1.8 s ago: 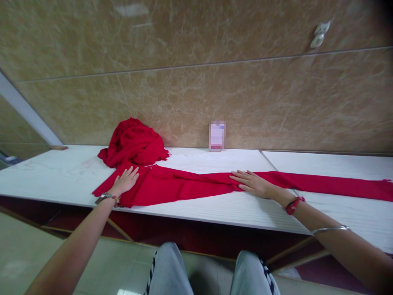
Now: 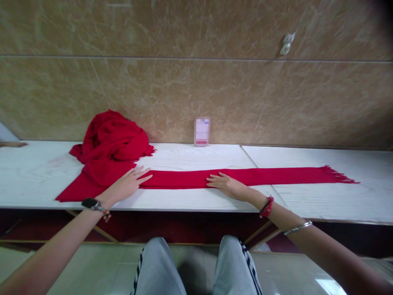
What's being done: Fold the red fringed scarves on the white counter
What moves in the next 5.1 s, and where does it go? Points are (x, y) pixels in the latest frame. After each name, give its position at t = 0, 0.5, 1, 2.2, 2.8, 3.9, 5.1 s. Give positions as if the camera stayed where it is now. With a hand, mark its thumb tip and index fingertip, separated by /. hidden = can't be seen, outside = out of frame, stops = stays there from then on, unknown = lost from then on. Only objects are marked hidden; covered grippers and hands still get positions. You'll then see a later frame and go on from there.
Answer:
red fringed scarf: (181, 179) (183, 179) (181, 182) (179, 179) (143, 176) (155, 172) (158, 170)
left hand: (136, 183)/(152, 177) (158, 185)/(171, 178) (169, 181)/(176, 178) (167, 183)/(174, 175) (174, 178)/(178, 170) (198, 169)/(201, 163) (221, 165)/(221, 163)
right hand: (217, 186)/(206, 184) (219, 184)/(209, 179) (216, 186)/(207, 177) (214, 183)/(209, 173) (201, 181)/(200, 170) (212, 173)/(210, 164) (244, 180)/(241, 173)

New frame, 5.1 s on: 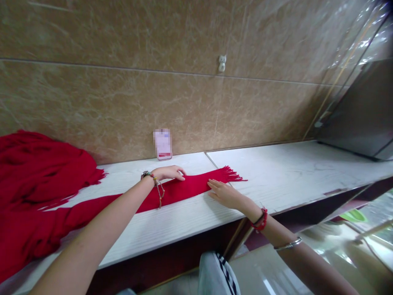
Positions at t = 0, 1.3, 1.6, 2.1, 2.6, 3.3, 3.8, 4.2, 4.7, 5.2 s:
red fringed scarf: (101, 206) (125, 205) (119, 206) (111, 210) (118, 209) (125, 207) (119, 205) (129, 204) stops
left hand: (185, 181)/(186, 178) (209, 168)/(209, 164) (195, 179)/(195, 168) (192, 167)/(193, 167) (203, 171)/(205, 166) (200, 184)/(198, 168) (189, 172)/(189, 161) (210, 182)/(210, 172) (197, 171)/(206, 169) (197, 169)/(208, 165)
right hand: (210, 193)/(206, 185) (212, 174)/(211, 167) (209, 173)/(207, 167) (211, 173)/(212, 162) (213, 173)/(211, 161) (217, 170)/(208, 166) (217, 170)/(210, 165) (219, 172)/(211, 166) (219, 173)/(212, 163) (220, 169)/(213, 158)

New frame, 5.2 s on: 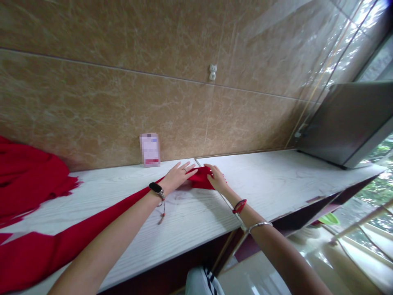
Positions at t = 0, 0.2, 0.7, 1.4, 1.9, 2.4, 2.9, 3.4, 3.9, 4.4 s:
red fringed scarf: (104, 219) (106, 219) (107, 219) (104, 220) (104, 221) (111, 220) (104, 215) (106, 219) (113, 216) (114, 213)
left hand: (186, 177)/(198, 173) (188, 178)/(200, 175) (182, 192)/(193, 187) (179, 188)/(192, 185) (188, 195)/(197, 187) (204, 199)/(200, 186) (161, 214)/(169, 202) (194, 202)/(199, 193) (194, 203)/(198, 195) (224, 196)/(216, 176)
right hand: (210, 177)/(203, 166) (211, 178)/(205, 168) (207, 184)/(198, 171) (206, 183)/(198, 173) (205, 188)/(198, 181) (211, 184)/(206, 177) (208, 191)/(200, 184) (211, 190)/(204, 181) (222, 178)/(219, 170) (221, 182)/(216, 174)

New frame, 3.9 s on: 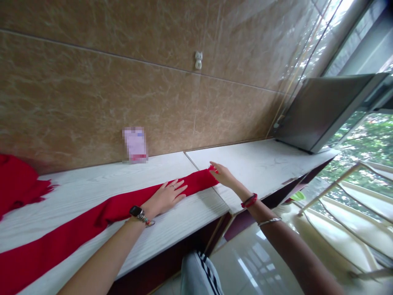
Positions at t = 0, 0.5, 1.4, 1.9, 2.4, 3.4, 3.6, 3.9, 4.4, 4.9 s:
red fringed scarf: (98, 219) (100, 215) (102, 213) (99, 217) (60, 242) (114, 238) (110, 240) (67, 250) (88, 237) (85, 228)
left hand: (185, 195)/(188, 188) (213, 187)/(205, 168) (211, 186)/(199, 171) (202, 189)/(189, 170) (162, 190)/(161, 186) (176, 168)/(179, 173) (169, 171)/(170, 175) (169, 200)/(162, 179) (146, 209)/(149, 192) (177, 206)/(184, 196)
right hand: (211, 170)/(208, 162) (210, 173)/(205, 166) (207, 178)/(201, 173) (203, 182)/(196, 177) (178, 199)/(168, 193) (178, 190)/(177, 167) (184, 186)/(177, 175) (184, 195)/(180, 182) (196, 185)/(190, 180) (197, 182)/(192, 175)

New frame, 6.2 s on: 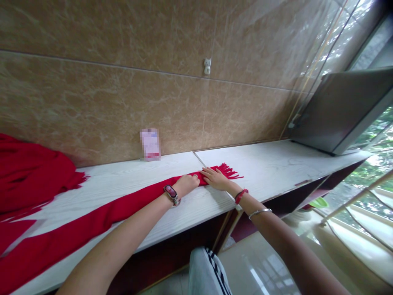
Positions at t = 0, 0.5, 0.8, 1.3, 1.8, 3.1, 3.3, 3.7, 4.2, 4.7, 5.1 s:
red fringed scarf: (111, 213) (111, 211) (107, 214) (104, 213) (107, 212) (98, 219) (105, 214) (138, 206) (135, 204) stops
left hand: (194, 182)/(196, 183) (187, 193)/(198, 183) (189, 193)/(191, 181) (180, 179)/(187, 178) (178, 188)/(187, 185) (181, 175)/(181, 174) (194, 155)/(195, 153) (217, 158)/(217, 156) (202, 184)/(211, 171) (203, 183)/(216, 173) (219, 182)/(217, 170)
right hand: (205, 178)/(200, 172) (205, 178)/(200, 172) (200, 187)/(193, 182) (198, 182)/(196, 176) (200, 182)/(200, 184) (189, 183)/(184, 181) (205, 166)/(195, 158) (228, 171)/(217, 163) (226, 172)/(217, 168) (228, 174)/(217, 167) (222, 170)/(212, 166)

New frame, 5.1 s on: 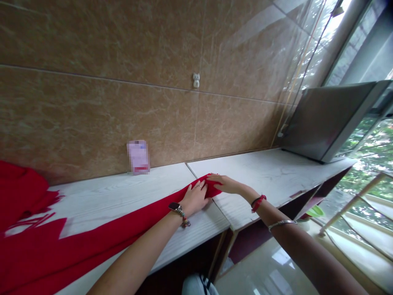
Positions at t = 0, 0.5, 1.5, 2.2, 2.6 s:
red fringed scarf: (114, 232) (111, 235) (121, 233) (99, 243) (98, 241)
left hand: (211, 198)/(209, 185) (194, 196)/(204, 184) (136, 198)/(147, 202) (176, 194)/(185, 185) (174, 191)/(182, 187)
right hand: (215, 184)/(204, 179) (215, 181)/(209, 174) (216, 193)/(210, 189) (202, 188)/(198, 183) (203, 195)/(197, 187)

